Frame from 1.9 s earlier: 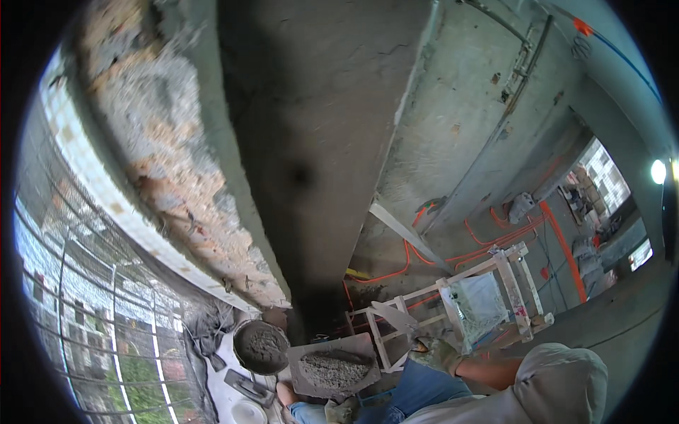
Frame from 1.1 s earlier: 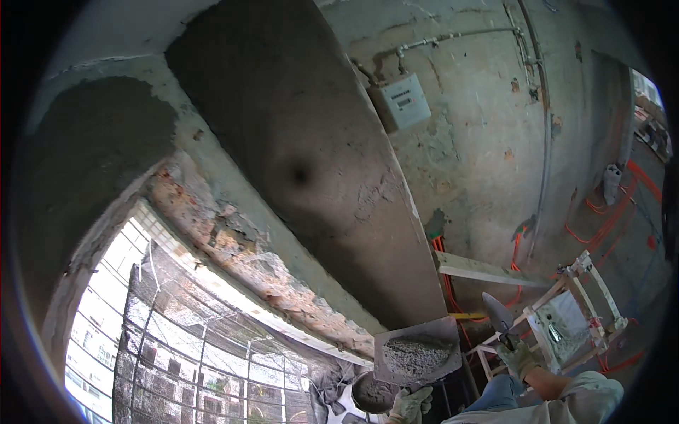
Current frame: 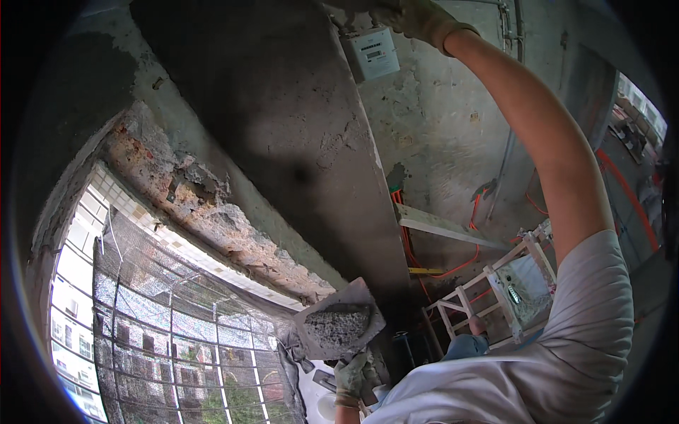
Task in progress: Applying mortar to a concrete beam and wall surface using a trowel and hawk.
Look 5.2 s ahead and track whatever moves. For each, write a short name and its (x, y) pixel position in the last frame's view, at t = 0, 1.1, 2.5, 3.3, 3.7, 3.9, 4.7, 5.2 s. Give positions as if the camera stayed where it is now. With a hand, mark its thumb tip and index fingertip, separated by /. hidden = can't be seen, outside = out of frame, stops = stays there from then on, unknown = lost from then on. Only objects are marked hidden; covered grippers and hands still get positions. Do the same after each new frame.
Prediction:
square mortar hawk: (338, 323) (321, 339) (350, 263) (361, 288) (356, 297) (356, 294) (344, 302) (338, 261)
pointed steel trowel: (350, 4) (370, 80) (343, 239) (266, 122) (286, 162) (264, 125) (300, 141) (341, 214)
left hand: (364, 355)/(363, 358) (346, 366)/(347, 368) (371, 314)/(369, 310) (384, 320)/(383, 324) (380, 328)/(379, 331) (378, 327)/(378, 329) (367, 336)/(366, 337) (363, 298)/(363, 298)
right hand: (380, 16)/(382, 12) (405, 101)/(406, 95) (393, 236)/(377, 224) (292, 123)/(307, 115) (312, 158)/(320, 146) (291, 123)/(300, 114) (326, 160)/(330, 148) (382, 221)/(380, 202)

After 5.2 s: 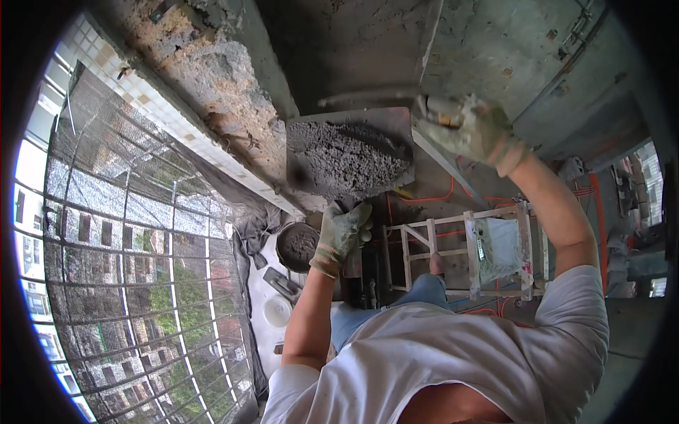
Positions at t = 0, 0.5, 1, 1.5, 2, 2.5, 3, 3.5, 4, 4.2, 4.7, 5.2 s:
square mortar hawk: (350, 154) (398, 189) (352, 203) (335, 214) (340, 186) (356, 163) (343, 176) (350, 178) (347, 181) (341, 183) (362, 169) (363, 135)
pointed steel trowel: (380, 98) (353, 52) outside (349, 44) (417, 44) (406, 178) (397, 164) (455, 152) (471, 166) (438, 169) (416, 187) (385, 46)
left hand: (369, 206)/(367, 206) (403, 243)/(401, 240) (369, 251)/(366, 253) (351, 261)/(351, 263) (361, 235)/(358, 239) (380, 197)/(380, 202) (361, 217)/(359, 221) (358, 226)/(357, 222) (353, 229)/(351, 234) (349, 229)/(349, 233) (373, 222)/(372, 225) (378, 186)/(373, 190)
right hand: (431, 124)/(431, 103) (399, 91)/(392, 79) (435, 22)/(425, 21) (368, 70)/(374, 62) (442, 87)/(440, 74) (447, 192)/(448, 176) (449, 170)/(441, 154) (487, 184)/(481, 182) (495, 191)/(489, 180) (471, 196)/(466, 182) (456, 194)/(446, 176) (423, 85)/(425, 72)

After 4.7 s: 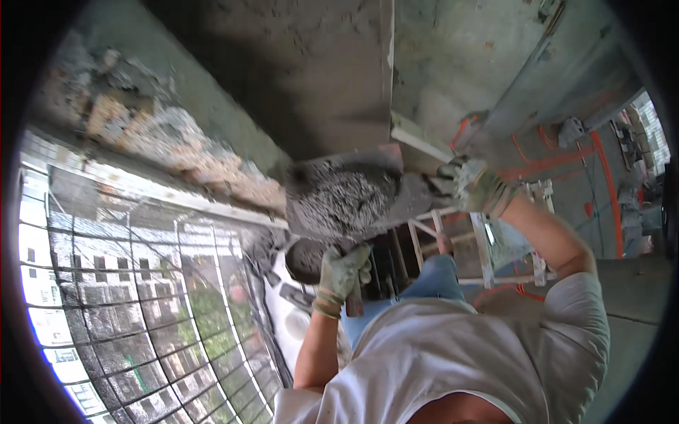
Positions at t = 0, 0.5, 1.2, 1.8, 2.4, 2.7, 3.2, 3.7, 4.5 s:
square mortar hawk: (346, 194) (341, 157) (344, 174) (335, 177) (334, 178) (339, 179) (336, 150) (396, 179) (340, 187)
pointed steel trowel: (407, 199) (344, 55) (324, 18) (340, 9) (395, 10) outside (372, 106) (373, 19) (405, 19)
left hand: (366, 247)/(366, 249) (365, 210)/(361, 214) (366, 225)/(364, 226) (363, 227)/(361, 229) (356, 227)/(354, 233) (361, 230)/(357, 235) (361, 206)/(358, 208) (402, 238)/(400, 234) (361, 240)/(359, 238)
right hand: (451, 200)/(438, 183) (395, 90)/(395, 73) (374, 28)/(380, 20) (393, 17)/(395, 29) (420, 49)/(421, 37) (427, 31)/(417, 24) (436, 128)/(431, 104) (411, 68)/(412, 62) (450, 39)/(444, 34)

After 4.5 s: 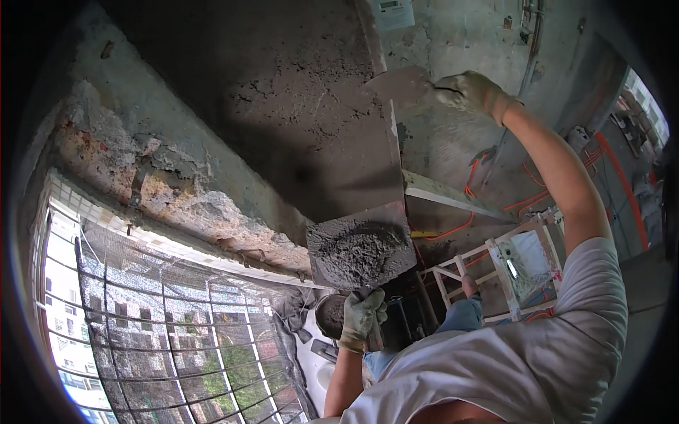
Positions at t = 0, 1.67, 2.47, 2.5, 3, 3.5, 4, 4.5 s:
pointed steel trowel: (401, 86) (375, 103) (354, 136) (357, 137) (352, 81) (375, 87) (331, 141) (383, 118)
right hand: (442, 98)/(437, 93) (415, 119)/(413, 122) (380, 152)/(376, 150) (384, 155)/(380, 150) (386, 113)/(385, 103) (417, 107)/(419, 92) (380, 157)/(385, 143) (416, 151)/(414, 139)

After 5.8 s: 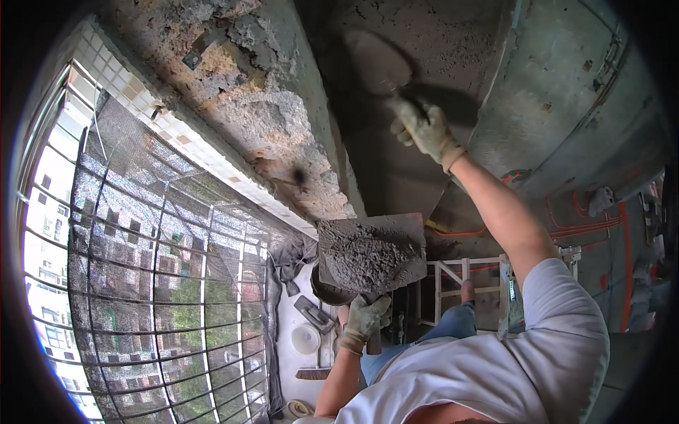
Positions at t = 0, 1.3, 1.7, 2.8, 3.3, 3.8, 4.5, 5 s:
square mortar hawk: (371, 253) (369, 248) (379, 239) (394, 215) (407, 239) (386, 237) (379, 241) (371, 247)
pointed steel trowel: (379, 64) (365, 115) (377, 82) (427, 194) (400, 102) (408, 108) (407, 107) (419, 108)
left hand: (389, 300)/(385, 298) (386, 294)/(384, 294) (396, 288)/(394, 288) (407, 268)/(404, 269) (416, 289)/(414, 289) (400, 286)/(396, 284) (395, 289)/(392, 289) (388, 291)/(387, 295)
right hand: (395, 111)/(387, 109) (382, 144)/(387, 141) (417, 108)/(413, 115) (479, 220)/(473, 215) (442, 129)/(433, 116) (429, 136)/(434, 125) (427, 136)/(432, 125) (433, 151)/(430, 142)

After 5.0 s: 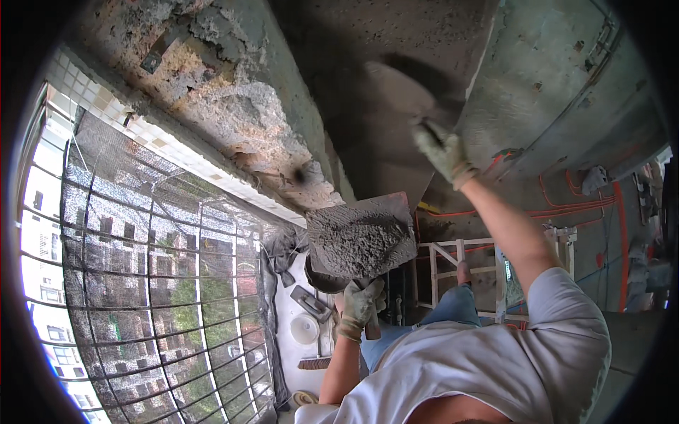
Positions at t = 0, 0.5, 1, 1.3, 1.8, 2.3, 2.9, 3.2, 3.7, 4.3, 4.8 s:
square mortar hawk: (361, 236) (342, 253) (366, 230) (367, 232) (368, 228) (373, 225) (367, 226) (363, 228) (380, 221) (406, 188) (397, 191)
pointed steel trowel: (402, 90) (354, 121) (368, 97) (410, 75) (452, 65) (421, 88) (412, 107) (409, 89) (462, 48) (434, 154) (424, 187)
left hand: (381, 280)/(380, 284) (364, 295)/(365, 298) (384, 279)/(382, 280) (384, 279)/(382, 281) (386, 277)/(383, 280) (390, 274)/(388, 276) (386, 277)/(384, 277) (382, 276)/(379, 278) (393, 271)/(389, 276) (424, 232)/(422, 237) (417, 231)/(414, 237)
right hand: (419, 134)/(415, 125) (367, 146)/(369, 144) (383, 130)/(386, 119) (427, 114)/(431, 107) (474, 97)/(467, 91) (459, 108)/(465, 116) (447, 120)/(449, 132) (450, 110)/(460, 119) (495, 88)/(493, 78) (478, 205)/(479, 186) (478, 223)/(480, 210)

